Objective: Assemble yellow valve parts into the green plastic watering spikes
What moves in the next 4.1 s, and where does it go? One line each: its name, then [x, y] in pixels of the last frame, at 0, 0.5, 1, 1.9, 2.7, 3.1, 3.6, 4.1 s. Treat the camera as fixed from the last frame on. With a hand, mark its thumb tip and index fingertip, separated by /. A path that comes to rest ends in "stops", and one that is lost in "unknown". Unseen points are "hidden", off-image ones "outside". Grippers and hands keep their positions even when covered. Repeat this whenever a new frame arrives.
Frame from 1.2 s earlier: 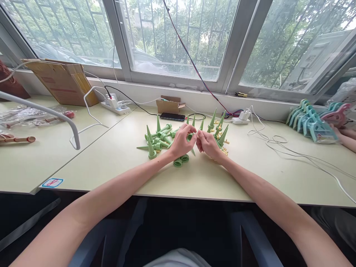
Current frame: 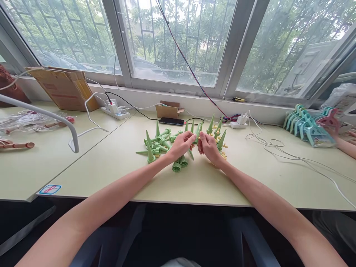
left hand: [198, 135]/[196, 141] [199, 142]/[197, 141] [199, 144]/[196, 145] [198, 143]/[196, 144] [198, 143]/[195, 145] [198, 143]/[194, 145] [200, 141]/[194, 143] [201, 140]/[197, 142]

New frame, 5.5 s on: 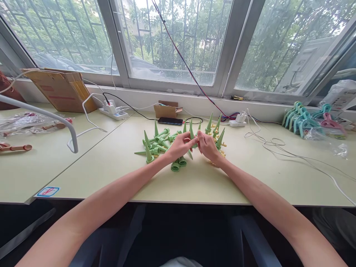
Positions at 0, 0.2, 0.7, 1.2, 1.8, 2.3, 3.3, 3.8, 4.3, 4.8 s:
left hand: [200, 139]/[195, 143] [201, 139]/[195, 144] [200, 139]/[197, 144] [200, 137]/[196, 144] [197, 133]/[197, 138] [199, 136]/[198, 139] [200, 140]/[188, 144] [200, 141]/[188, 144] [200, 142]/[188, 145] [200, 142]/[192, 144]

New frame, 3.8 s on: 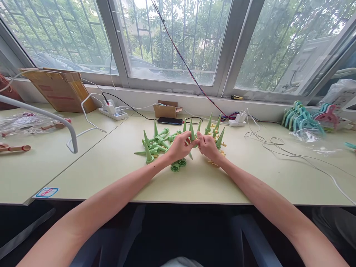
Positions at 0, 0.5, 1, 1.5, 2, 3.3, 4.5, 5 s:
left hand: [200, 140]/[188, 144] [199, 141]/[188, 144] [200, 142]/[191, 144] [199, 141]/[194, 144] [198, 137]/[192, 143] [200, 141]/[197, 141] stops

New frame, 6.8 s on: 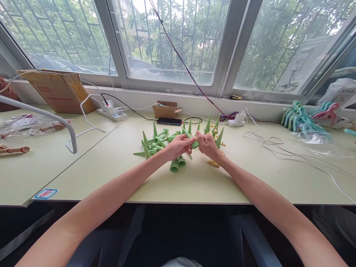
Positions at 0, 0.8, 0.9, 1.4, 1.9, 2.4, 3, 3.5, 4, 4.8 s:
green plastic watering spike: [194, 143] [191, 138] [191, 138] [191, 138] [191, 139] [193, 142] [192, 141] [184, 133] [187, 135] [187, 136]
left hand: [198, 138]/[190, 142] [200, 143]/[195, 144] [200, 144]/[195, 143] [200, 142]/[196, 143] [199, 139]/[195, 142] [197, 138]/[188, 142] [197, 134]/[192, 140] [193, 131]/[190, 136] [195, 136]/[192, 139] [198, 139]/[193, 136]
right hand: [195, 132]/[204, 145] [195, 133]/[203, 149] [195, 133]/[203, 149] [195, 133]/[203, 148] [195, 132]/[203, 147] [194, 133]/[203, 146] [195, 132]/[198, 143] [188, 139]/[191, 137] [187, 143]/[192, 143] [189, 143]/[193, 144]

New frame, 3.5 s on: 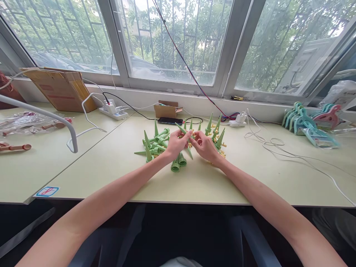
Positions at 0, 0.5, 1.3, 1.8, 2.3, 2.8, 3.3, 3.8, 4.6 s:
left hand: [195, 131]/[191, 136] [197, 137]/[193, 139] stops
right hand: [189, 139]/[192, 137] [188, 143]/[193, 143] [190, 143]/[194, 144] [190, 143]/[191, 142] [190, 145]/[189, 140] [190, 145]/[192, 146] [189, 146]/[190, 144] [190, 145]/[192, 146] [190, 146]/[192, 146]

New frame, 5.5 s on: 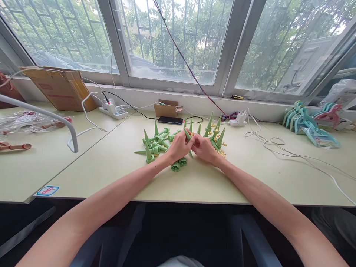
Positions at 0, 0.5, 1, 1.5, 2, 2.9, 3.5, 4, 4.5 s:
right hand: [190, 145]/[195, 145] [189, 146]/[195, 146] [190, 146]/[195, 146] [189, 146]/[194, 146] [190, 146]/[195, 146] [190, 145]/[194, 145] [190, 140]/[189, 134] [190, 140]/[188, 136] [189, 139]/[189, 130]

